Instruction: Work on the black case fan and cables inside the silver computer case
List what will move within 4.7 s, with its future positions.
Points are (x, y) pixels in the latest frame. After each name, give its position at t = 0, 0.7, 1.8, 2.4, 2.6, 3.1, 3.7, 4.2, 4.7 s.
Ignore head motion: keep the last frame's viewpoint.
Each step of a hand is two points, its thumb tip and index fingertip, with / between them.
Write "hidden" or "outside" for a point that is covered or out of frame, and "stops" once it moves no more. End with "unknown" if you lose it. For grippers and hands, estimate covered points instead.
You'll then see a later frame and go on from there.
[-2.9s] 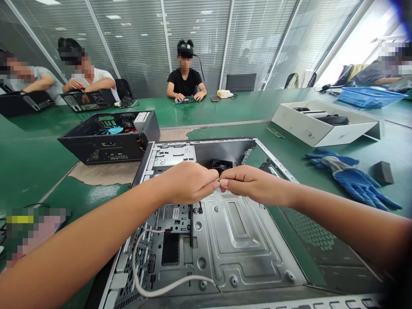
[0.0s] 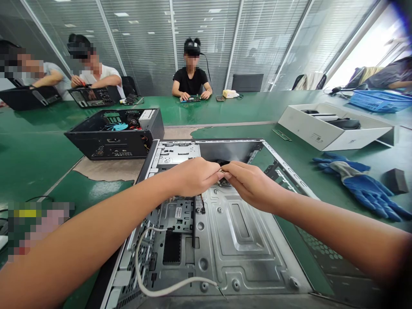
thin grey-white cable with wire ends: (222, 173) (220, 176) (222, 180) (222, 178) (222, 176) (221, 179) (221, 181) (220, 183) (222, 178)
left hand: (224, 175)/(208, 184) (221, 180)/(209, 186) (223, 188)/(216, 198) (220, 184)/(207, 190) (222, 183)/(208, 191) (221, 186)/(209, 192) (222, 190)/(212, 198) (221, 189)/(205, 194) (221, 184)/(208, 190)
right hand: (224, 175)/(223, 181) (223, 179)/(228, 185) (224, 182)/(227, 188) (222, 177)/(236, 188) (224, 177)/(232, 187) (222, 178)/(235, 190) (224, 182)/(221, 185) (220, 181)/(234, 193) (227, 179)/(227, 184)

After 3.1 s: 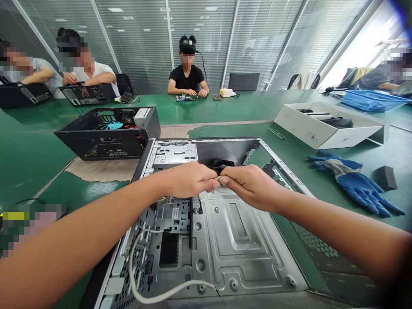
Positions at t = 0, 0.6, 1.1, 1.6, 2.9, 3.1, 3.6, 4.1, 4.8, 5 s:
left hand: (218, 186)/(205, 193) (218, 190)/(209, 198) (217, 189)/(202, 194) (218, 184)/(204, 190) (216, 183)/(203, 185) (222, 184)/(207, 192) (222, 183)/(208, 194) (214, 188)/(203, 190) (213, 186)/(202, 186) (214, 185)/(203, 185)
right hand: (219, 178)/(232, 189) (221, 181)/(218, 185) (217, 181)/(231, 193) (224, 179)/(223, 183) (224, 175)/(224, 184) (225, 178)/(223, 185) (224, 182)/(224, 184) (221, 186)/(227, 191) stops

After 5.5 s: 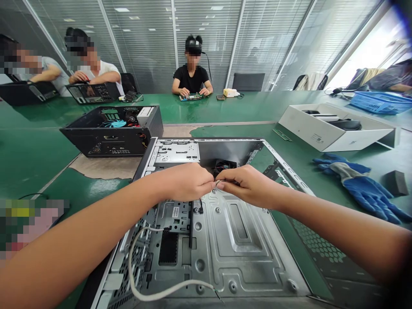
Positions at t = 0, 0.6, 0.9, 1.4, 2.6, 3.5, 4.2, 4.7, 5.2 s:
left hand: (215, 186)/(201, 195) (213, 189)/(202, 196) (212, 189)/(199, 195) (217, 189)/(206, 193) (216, 184)/(202, 188) (212, 185)/(204, 186) (210, 187)/(203, 189) (220, 183)/(206, 187) (218, 191)/(201, 194)
right hand: (217, 184)/(221, 192) (217, 182)/(229, 192) (216, 181)/(232, 191) (221, 183)/(226, 192) (221, 184)/(227, 188) (223, 190)/(232, 191) (223, 191)/(236, 193) (228, 178)/(225, 185) (221, 187)/(225, 189)

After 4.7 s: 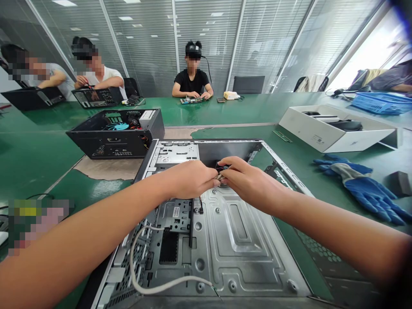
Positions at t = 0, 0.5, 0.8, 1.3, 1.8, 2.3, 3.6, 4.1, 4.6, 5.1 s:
thin grey-white cable with wire ends: (220, 178) (218, 183) (217, 186) (218, 187) (215, 181) (218, 181) (215, 183) (216, 182) stops
left hand: (218, 182)/(205, 186) (216, 190)/(200, 193) (213, 191)/(201, 192) (213, 190)/(203, 199) (212, 185)/(199, 191) (213, 186)/(201, 190) (213, 188)/(200, 190) (211, 188)/(199, 188) (214, 186)/(200, 191) (212, 187)/(198, 187)
right hand: (227, 178)/(224, 184) (220, 186)/(223, 189) (218, 188)/(227, 194) (221, 191)/(228, 193) (219, 183)/(228, 188) (219, 182)/(225, 188) (216, 186)/(233, 193) (214, 186)/(230, 193) (214, 184)/(226, 185) (216, 180)/(231, 183)

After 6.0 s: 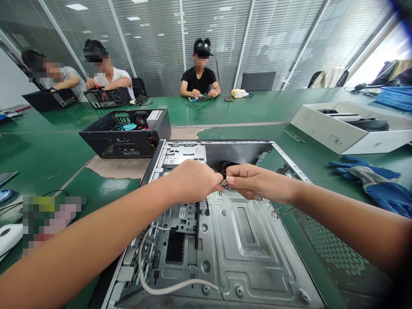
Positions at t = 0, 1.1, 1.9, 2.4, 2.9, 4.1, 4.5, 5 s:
left hand: (220, 188)/(206, 187) (221, 186)/(207, 183) (219, 188)/(205, 193) (221, 187)/(207, 191) (221, 191)/(210, 198) (216, 192)/(206, 199) (220, 190)/(206, 196) (218, 190)/(204, 195)
right hand: (223, 181)/(237, 186) (225, 177)/(236, 186) (227, 182)/(224, 184) (227, 179)/(223, 182) (226, 185)/(228, 188) (226, 184)/(232, 190) stops

